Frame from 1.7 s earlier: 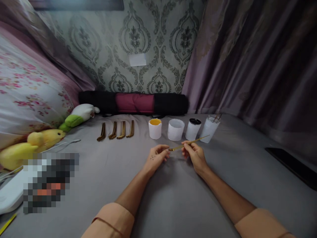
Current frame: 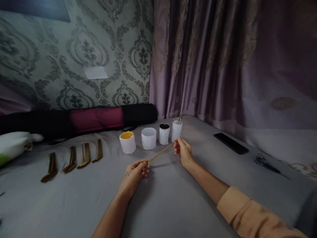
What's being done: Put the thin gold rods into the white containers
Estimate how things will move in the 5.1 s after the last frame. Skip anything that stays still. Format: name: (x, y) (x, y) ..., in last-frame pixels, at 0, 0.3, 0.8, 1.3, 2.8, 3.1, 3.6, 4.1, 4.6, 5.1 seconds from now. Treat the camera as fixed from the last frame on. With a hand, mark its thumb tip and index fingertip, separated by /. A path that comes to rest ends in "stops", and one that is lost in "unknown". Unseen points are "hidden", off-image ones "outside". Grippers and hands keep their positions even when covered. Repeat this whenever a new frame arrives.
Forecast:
thin gold rod: (162, 151) (163, 152) (160, 152) (166, 149) (187, 106) (184, 108) (179, 113) (178, 115) (178, 118) (178, 119)
left hand: (148, 163)/(148, 161) (148, 163)/(149, 161) (146, 163)/(147, 161) (142, 162)/(144, 159) (138, 162)/(140, 158) stops
right hand: (179, 139)/(175, 141) (178, 140)/(177, 142) (175, 139)/(174, 142) (182, 135)/(182, 138) (198, 90)/(195, 93) (191, 93)/(189, 96) (181, 100)/(180, 103) (179, 106)/(178, 107) (177, 110)/(177, 111) (178, 112)/(177, 114)

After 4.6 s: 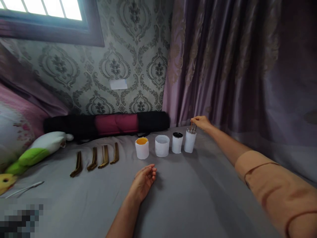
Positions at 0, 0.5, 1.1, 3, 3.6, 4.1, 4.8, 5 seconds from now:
right hand: (192, 119)/(190, 121) (192, 122)/(191, 124) (191, 123)/(191, 125) (210, 116)/(205, 121) (191, 133)/(191, 139) (167, 151)/(166, 158) (165, 156)/(163, 164) (164, 157)/(163, 165)

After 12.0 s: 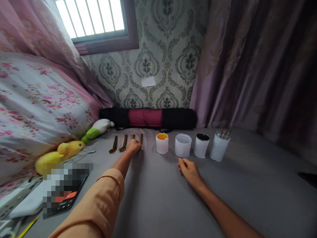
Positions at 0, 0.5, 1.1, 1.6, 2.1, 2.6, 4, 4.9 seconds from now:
thin gold rod: hidden (142, 140) (145, 142) (147, 144) (147, 147) (149, 138) (181, 151) (185, 156)
left hand: (141, 146)/(141, 146) (145, 142)/(144, 141) (149, 146)/(150, 143) (152, 150)/(153, 148) (153, 153)/(154, 151) (157, 157)/(159, 153) (166, 166)/(170, 160) (168, 168)/(171, 163)
right hand: (180, 159)/(178, 167) (179, 159)/(178, 167) (179, 159)/(178, 167) (179, 160)/(178, 167) (179, 159)/(178, 167) (179, 159)/(178, 166) (180, 160)/(178, 154) (181, 158)/(178, 156)

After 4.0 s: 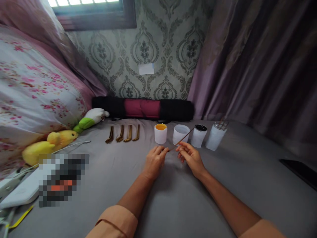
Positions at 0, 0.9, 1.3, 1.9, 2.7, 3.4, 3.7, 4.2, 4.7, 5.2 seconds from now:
thin gold rod: (181, 141) (185, 145) (184, 146) (185, 147) (187, 147) (186, 149) stops
left hand: (166, 154)/(170, 149) (168, 156)/(170, 152) (167, 155)/(170, 152) (166, 150)/(168, 150) (170, 155)/(173, 156) (172, 158)/(174, 158) stops
right hand: (181, 149)/(178, 143) (181, 147)/(178, 146) (180, 148)/(177, 147) (181, 147)/(180, 147) (181, 149)/(180, 149) (183, 152)/(181, 151) (183, 152)/(181, 150) (191, 147)/(187, 147) (201, 141)/(197, 143) (207, 139)/(203, 142)

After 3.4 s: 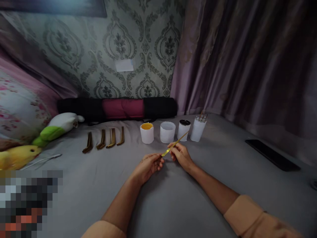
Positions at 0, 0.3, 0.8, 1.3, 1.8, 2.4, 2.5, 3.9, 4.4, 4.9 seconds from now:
thin gold rod: (174, 145) (173, 145) (173, 145) (172, 148) (173, 147) (173, 148) (173, 148) (211, 122) (225, 104) (220, 106)
right hand: (171, 148)/(169, 147) (171, 148)/(169, 146) (178, 142)/(175, 142) (187, 135)/(183, 138) (192, 133)/(188, 135) (190, 133)/(187, 135) (190, 133)/(188, 136) (235, 108)/(232, 111) (251, 87)/(247, 91) unknown

